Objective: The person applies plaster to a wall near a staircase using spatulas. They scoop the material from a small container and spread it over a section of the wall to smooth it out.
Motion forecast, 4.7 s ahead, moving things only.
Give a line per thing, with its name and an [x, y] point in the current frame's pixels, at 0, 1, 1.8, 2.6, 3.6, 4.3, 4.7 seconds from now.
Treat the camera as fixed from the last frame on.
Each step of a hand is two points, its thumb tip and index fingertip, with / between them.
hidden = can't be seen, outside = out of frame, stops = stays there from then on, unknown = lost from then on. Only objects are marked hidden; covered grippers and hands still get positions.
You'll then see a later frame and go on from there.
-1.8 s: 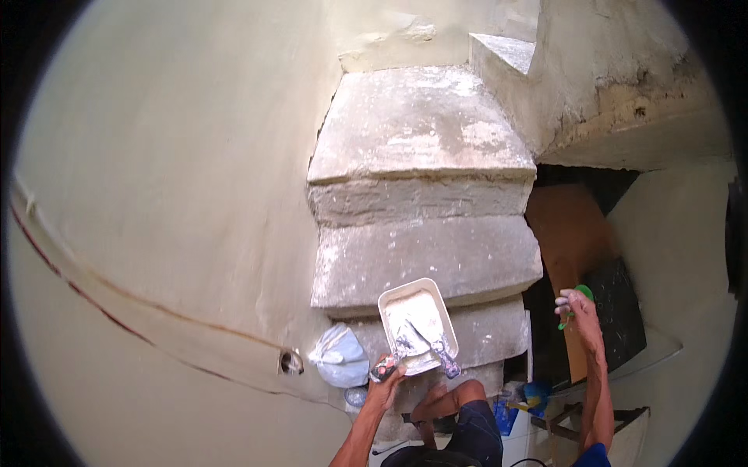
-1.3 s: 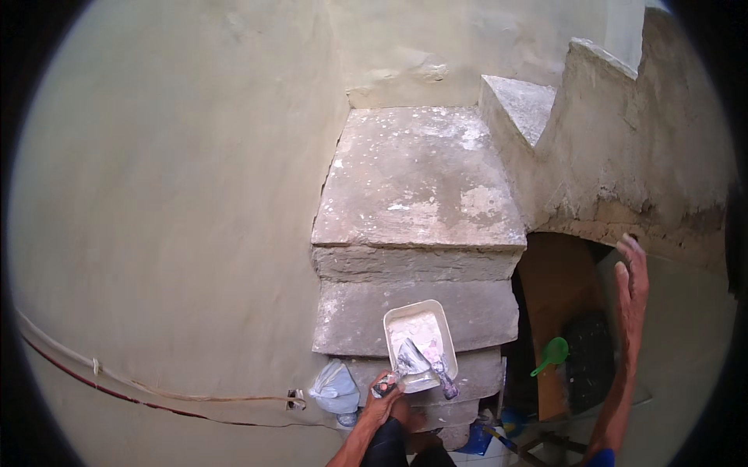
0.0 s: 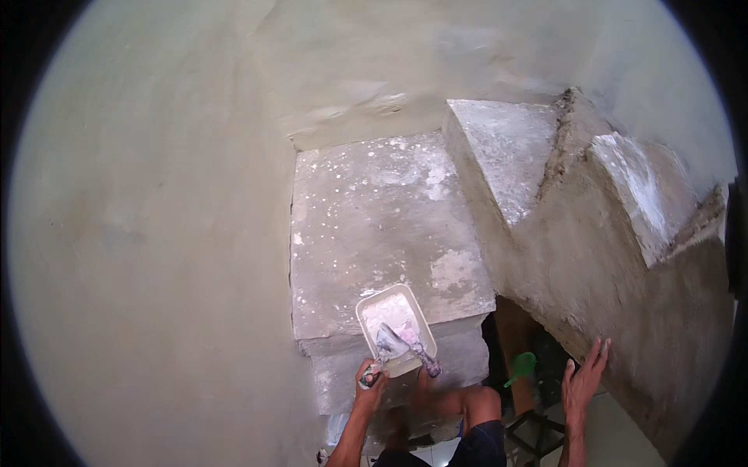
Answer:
white rectangular plastic plaster container: [396, 329] [389, 176] [378, 147] [378, 170] stops
wide metal spatula with black handle: [385, 353] [380, 202] [371, 161] [369, 178] stops
narrow pink-stained spatula with purple handle: [417, 347] [416, 190] [389, 138] [383, 158] [380, 161] [379, 162] [385, 157]
left hand: [388, 374]/[378, 371] [375, 216]/[365, 216] [369, 169]/[364, 165] [354, 185]/[355, 187] [362, 175]/[360, 170] [362, 176]/[361, 168] [352, 172]/[354, 183]
right hand: [576, 364]/[600, 340] [488, 165]/[482, 166] [398, 147]/[404, 140] [392, 156]/[393, 156] [387, 157]/[387, 157] [388, 160]/[385, 159] [397, 156]/[393, 155]

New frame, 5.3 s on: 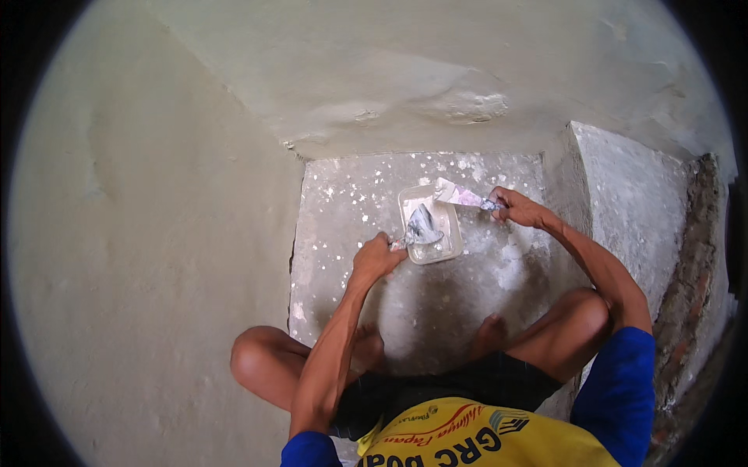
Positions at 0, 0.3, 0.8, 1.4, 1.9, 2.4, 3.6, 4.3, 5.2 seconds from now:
wide metal spatula with black handle: [415, 233] [408, 230] [412, 226] [400, 212] [404, 224] [413, 230] [422, 228] stops
narrow pink-stained spatula with purple handle: [470, 198] [470, 199] [462, 195] [462, 200] [456, 202] [474, 180] [491, 115] [491, 146] [500, 130]
left hand: [400, 254]/[388, 250] [393, 266]/[396, 262] [396, 272]/[397, 252] [400, 258]/[389, 240] [399, 264]/[389, 240] [402, 271]/[397, 245] [414, 266]/[407, 245] stops
right hand: [494, 216]/[492, 209] [490, 210]/[479, 197] [488, 204]/[478, 190] [492, 206]/[487, 200] [482, 214]/[478, 205] [496, 197]/[490, 191] [508, 111]/[519, 107] [509, 156]/[511, 157] [521, 151]/[520, 149]

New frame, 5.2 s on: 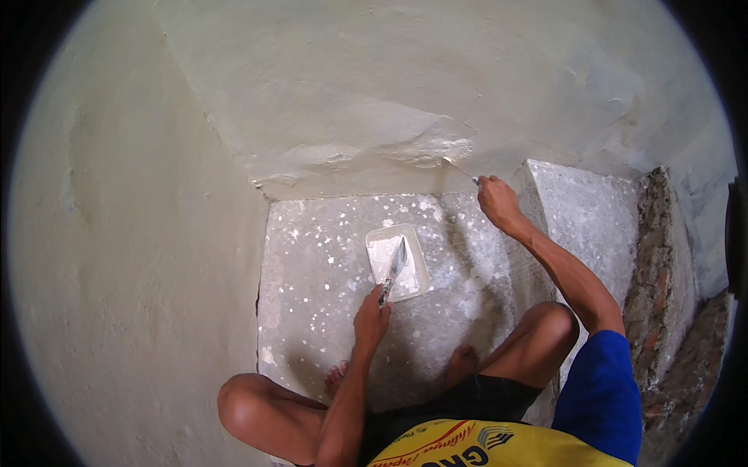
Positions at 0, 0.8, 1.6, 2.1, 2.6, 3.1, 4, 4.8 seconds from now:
narrow pink-stained spatula with purple handle: [465, 172] [435, 161] [440, 192] [455, 186] [456, 194] [437, 186] [435, 193] [477, 193]
right hand: [485, 190]/[484, 188] [450, 150]/[452, 151] [462, 205]/[457, 194] [470, 207]/[470, 196] [476, 210]/[474, 200] [454, 195]/[450, 185] [453, 214]/[451, 204] [496, 214]/[496, 202]

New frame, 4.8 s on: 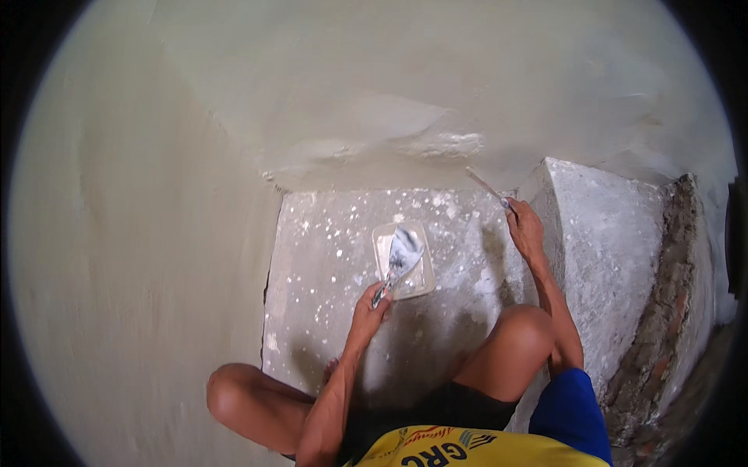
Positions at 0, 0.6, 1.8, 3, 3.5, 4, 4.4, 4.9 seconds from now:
wide metal spatula with black handle: [400, 260] [397, 272] [393, 261] [406, 269] [384, 267] [386, 300] [387, 306] [395, 286]
narrow pink-stained spatula with purple handle: [492, 190] [439, 242] [459, 252] [445, 226] [447, 210] [405, 181] [394, 158] [396, 184]
left hand: [390, 297]/[388, 286] [377, 303]/[386, 294] [379, 297]/[383, 286] [398, 307]/[391, 294] [382, 300]/[374, 291] [395, 306]/[387, 298] stops
right hand: [511, 213]/[511, 201] [466, 242]/[452, 230] [478, 259]/[476, 257] [457, 249]/[453, 250] [439, 213]/[439, 209] [394, 180]/[404, 174] [379, 152]/[407, 159] [391, 178]/[393, 176]

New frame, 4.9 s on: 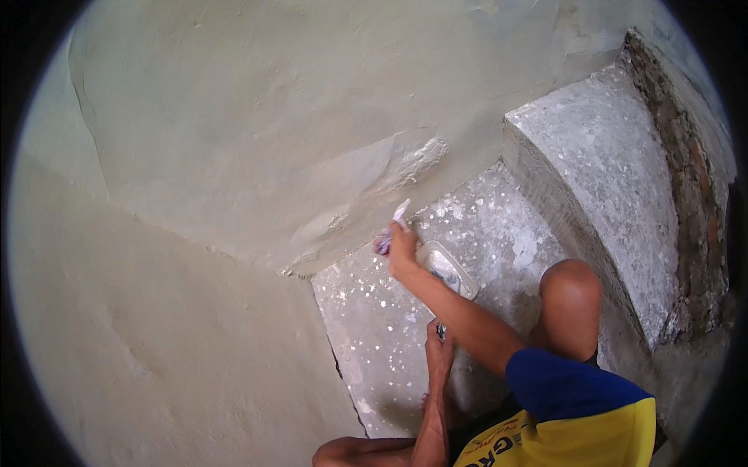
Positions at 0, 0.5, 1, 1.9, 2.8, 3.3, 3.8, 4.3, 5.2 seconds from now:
wide metal spatula with black handle: [443, 307] [445, 305] [445, 304] [447, 289] [421, 291] [388, 298] [411, 288] [409, 290] [399, 299]
narrow pink-stained spatula with purple handle: [395, 222] [411, 208] [390, 202] [378, 206] [437, 219] [457, 226] [450, 264] [446, 266] [439, 274]
left hand: [452, 326]/[442, 319] [452, 324]/[444, 320] [451, 327]/[443, 321] [454, 329]/[443, 318] [414, 319]/[426, 316] [396, 322]/[406, 317] [435, 307]/[417, 302] [436, 304]/[417, 299] [427, 310]/[411, 308]
right hand: [388, 220]/[389, 216] [411, 201]/[408, 207] [374, 202]/[379, 196] [367, 215]/[375, 199] [454, 224]/[436, 213] [481, 220]/[471, 213] [464, 258]/[461, 256] [456, 261]/[455, 257] [451, 267]/[443, 264]

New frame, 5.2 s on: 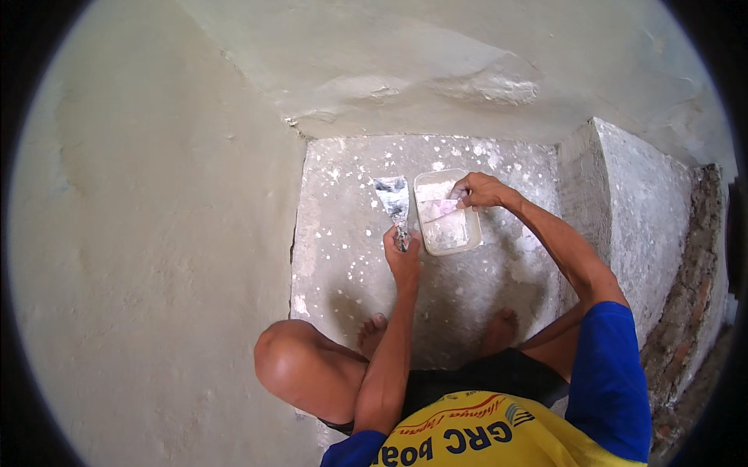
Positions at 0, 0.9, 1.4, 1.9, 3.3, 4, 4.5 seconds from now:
wide metal spatula with black handle: [396, 208] [445, 218] [430, 206] [426, 205] [432, 216] [411, 202] [418, 209]
narrow pink-stained spatula with purple handle: [446, 205] [490, 180] [505, 156] [485, 189] [474, 184] [493, 209] [493, 207]
left hand: [418, 235]/[401, 224] [429, 248]/[436, 248] [425, 241]/[424, 229] [432, 239]/[422, 224] [433, 240]/[431, 234] [420, 229]/[415, 223] [425, 236]/[421, 230]
right hand: [462, 207]/[455, 199] [516, 185]/[510, 170] [528, 174]/[523, 163] [511, 200]/[506, 189] [510, 191]/[498, 184] [507, 216]/[500, 211] [505, 211]/[492, 206]

